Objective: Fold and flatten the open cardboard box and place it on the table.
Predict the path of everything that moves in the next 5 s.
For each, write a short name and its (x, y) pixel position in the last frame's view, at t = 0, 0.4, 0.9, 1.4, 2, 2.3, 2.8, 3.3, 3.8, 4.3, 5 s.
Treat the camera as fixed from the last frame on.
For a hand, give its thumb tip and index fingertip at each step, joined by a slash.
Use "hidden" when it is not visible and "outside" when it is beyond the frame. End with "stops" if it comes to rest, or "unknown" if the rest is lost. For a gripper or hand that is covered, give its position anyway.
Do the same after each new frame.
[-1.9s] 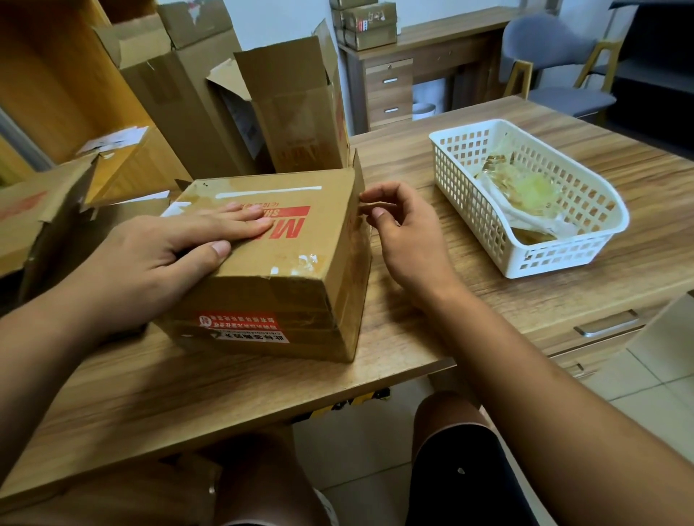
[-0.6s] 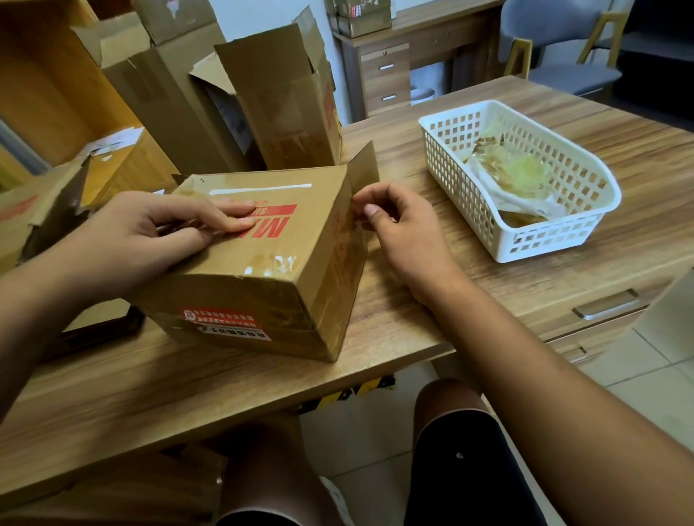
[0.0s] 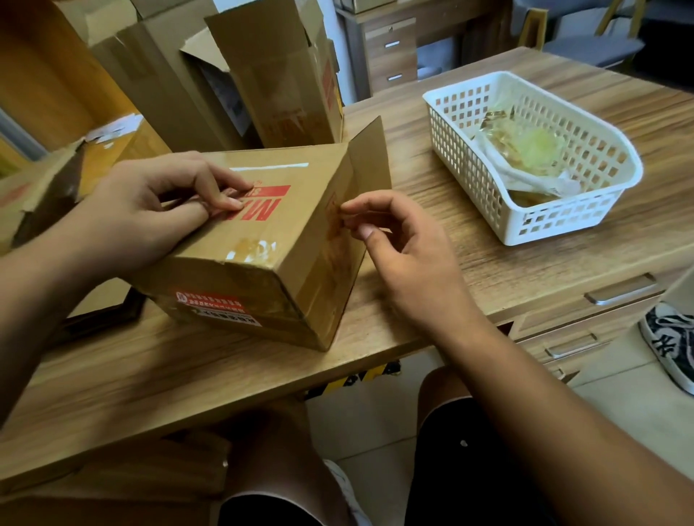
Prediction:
cardboard box with red lettering: (269, 241) (268, 242) (261, 243) (256, 240) (280, 243) (277, 252) (279, 254) (280, 252) (279, 252) (279, 251) (281, 246)
left hand: (216, 206)/(234, 216) (214, 206)/(232, 215) (211, 202)/(230, 215) (290, 119)/(291, 135) (356, 153)/(349, 175) (361, 156)/(365, 167) (359, 163)/(360, 147) (359, 163)/(356, 150) (357, 163)/(351, 155) (356, 161)/(347, 148) (358, 157)/(343, 147)
right hand: (366, 230)/(348, 211) (371, 259)/(342, 241) (377, 196)/(361, 177) (367, 191)/(360, 161) (372, 204)/(357, 189) (371, 206)/(355, 189) (374, 198)/(355, 186) (370, 211)/(352, 192) (375, 203)/(356, 189) (342, 257)/(323, 243) (317, 302)/(296, 271)

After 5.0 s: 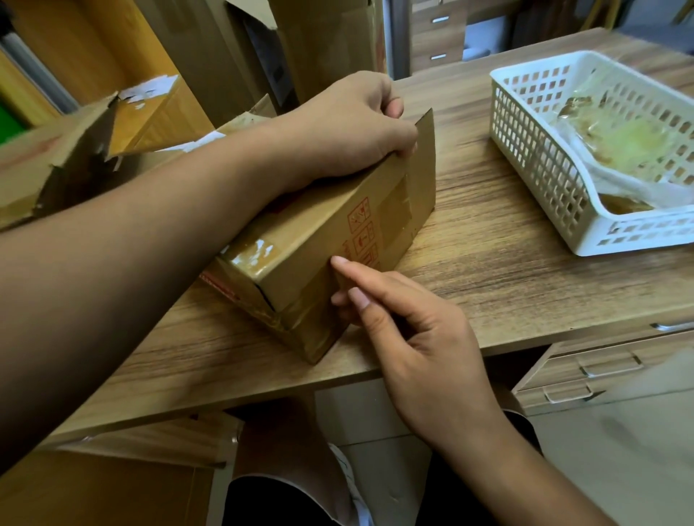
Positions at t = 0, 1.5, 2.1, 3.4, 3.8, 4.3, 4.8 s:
strip of packing tape with red label: (309, 298) (309, 298) (309, 298) (309, 298) (355, 256) (370, 235) (392, 214)
left hand: (420, 136)/(404, 123) (415, 151)/(401, 124) (416, 149)/(400, 123) (417, 143)/(398, 123) (420, 146)/(399, 123) (419, 143)/(398, 119) (413, 142)/(394, 118)
right hand: (359, 298)/(339, 261) (429, 183)/(414, 171) (426, 185)/(415, 176) (423, 185)/(425, 178) (417, 191)/(417, 189) (416, 214)/(428, 196) (406, 226)/(412, 231)

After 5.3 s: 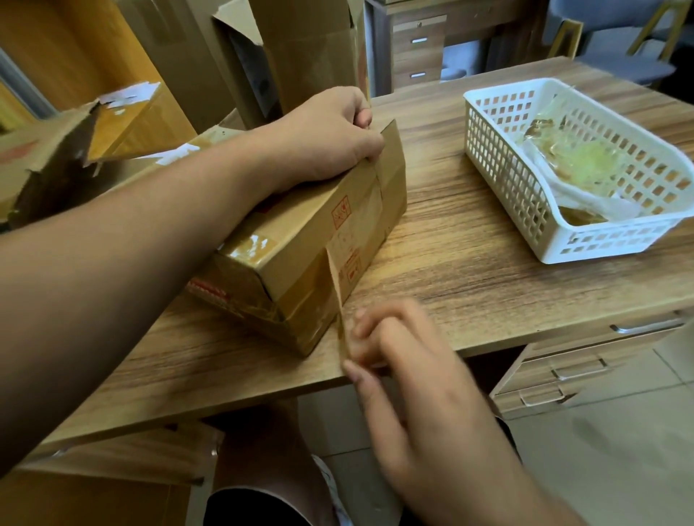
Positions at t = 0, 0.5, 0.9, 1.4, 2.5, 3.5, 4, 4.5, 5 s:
cardboard box with red lettering: (304, 230) (300, 227) (294, 223) (247, 226) (233, 234) (245, 231) (246, 232) (225, 241) (242, 222)
strip of packing tape with red label: (340, 298) (365, 288) (348, 354) (351, 286) (334, 313) (310, 311) (224, 330) (291, 295) (296, 282)
left hand: (382, 142)/(370, 129) (371, 135)/(359, 126) (359, 126)/(349, 119) (356, 74)/(364, 77) (321, 225)/(353, 160) (338, 211)/(351, 143) (343, 209)/(350, 140) (270, 225)/(291, 141) (264, 227)/(280, 151)
right hand: (352, 366)/(359, 376) (393, 268)/(404, 274) (430, 384)/(434, 381) (331, 317)/(336, 265) (332, 391)/(327, 376) (312, 395)/(296, 356) (105, 497)/(126, 416) (383, 275)/(357, 283) (358, 296)/(311, 275)

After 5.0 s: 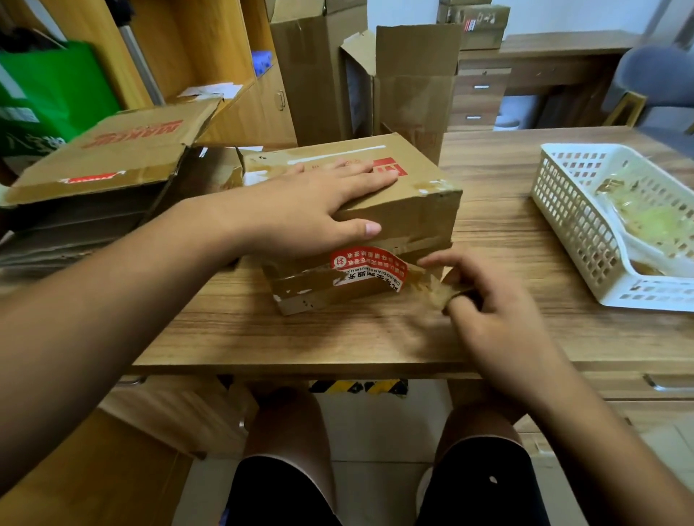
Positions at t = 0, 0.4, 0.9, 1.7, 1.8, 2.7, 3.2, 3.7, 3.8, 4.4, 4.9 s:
cardboard box with red lettering: (352, 217) (358, 218) (359, 219) (369, 211) (370, 210) (366, 209) (368, 208) (360, 223) (360, 225) (369, 220) (364, 220)
strip of packing tape with red label: (396, 273) (368, 280) (308, 296) (432, 253) (433, 257) (392, 277) (375, 328) (455, 282) (471, 281) (389, 325) (477, 304)
left hand: (381, 223)/(400, 166) (385, 218)/(402, 164) (390, 217)/(405, 163) (384, 196)/(401, 170) (383, 188)/(400, 170) (388, 179)/(402, 164) (394, 183)/(403, 167) (425, 229)/(415, 183) (435, 227)/(422, 181) (453, 216)/(445, 168) (454, 212)/(445, 166)
right hand: (446, 295)/(414, 269) (364, 328)/(350, 288) (262, 414)/(261, 347) (431, 248)/(442, 242) (435, 254)/(450, 237) (369, 281)/(382, 265) (361, 339)/(363, 332) (442, 283)/(433, 281) (454, 284)/(445, 276) (390, 375)/(371, 353) (450, 323)/(437, 277)

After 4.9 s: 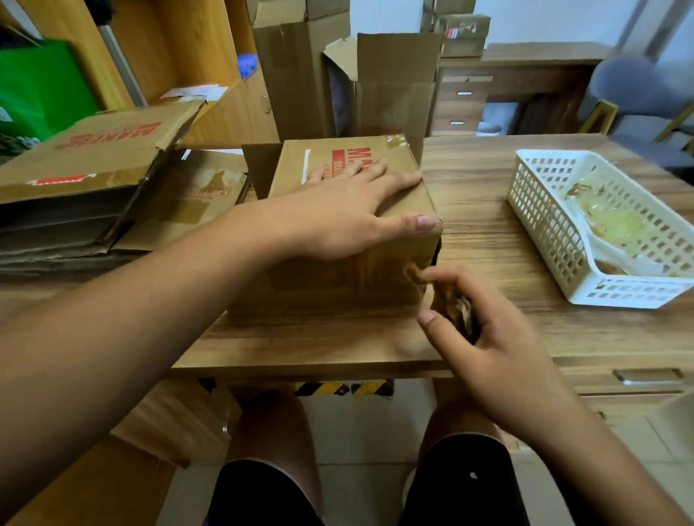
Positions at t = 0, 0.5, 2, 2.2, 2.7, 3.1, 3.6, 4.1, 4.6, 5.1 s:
cardboard box with red lettering: (345, 222) (348, 225) (354, 203) (357, 203) (355, 204) (339, 218) (351, 231) (365, 227) (365, 241) (393, 252)
strip of packing tape with red label: (442, 302) (496, 266) (602, 211) (593, 219) (612, 217) stops
left hand: (430, 214)/(423, 170) (430, 215)/(425, 169) (433, 211)/(437, 163) (433, 211)/(437, 162) (436, 213)/(434, 162) (425, 216)/(426, 170) (394, 234)/(425, 194) (344, 266)/(378, 216) (328, 270)/(350, 218) (329, 300)/(372, 245)
right hand: (426, 322)/(414, 278) (484, 272)/(484, 250) (590, 218)/(595, 195) (585, 233)/(589, 211) (625, 184)/(612, 186) (480, 233)/(472, 210) (423, 304)/(425, 233) (455, 203)/(462, 165) (463, 251)/(458, 215) (513, 296)/(516, 262)

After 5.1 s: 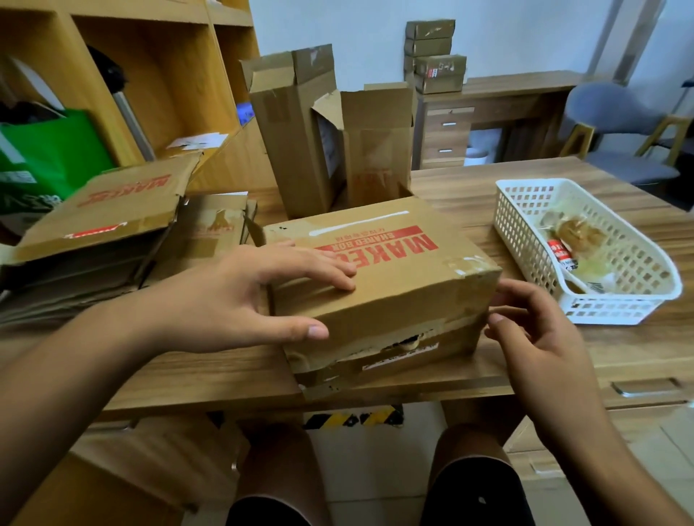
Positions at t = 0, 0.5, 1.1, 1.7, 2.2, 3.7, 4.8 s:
cardboard box with red lettering: (377, 284) (369, 266) (370, 263) (376, 262) (379, 258) (363, 256) (359, 251)
left hand: (321, 331)/(357, 280) (319, 274)/(342, 248) (319, 256)/(346, 234) (325, 252)/(352, 232) (328, 248)/(356, 230) (351, 240)/(341, 264) (338, 219)/(308, 255)
right hand: (492, 316)/(488, 286) (470, 314)/(461, 289) (456, 307)/(462, 288) (460, 310)/(464, 308) (451, 304)/(457, 294) (399, 306)/(397, 283) (436, 303)/(427, 268)

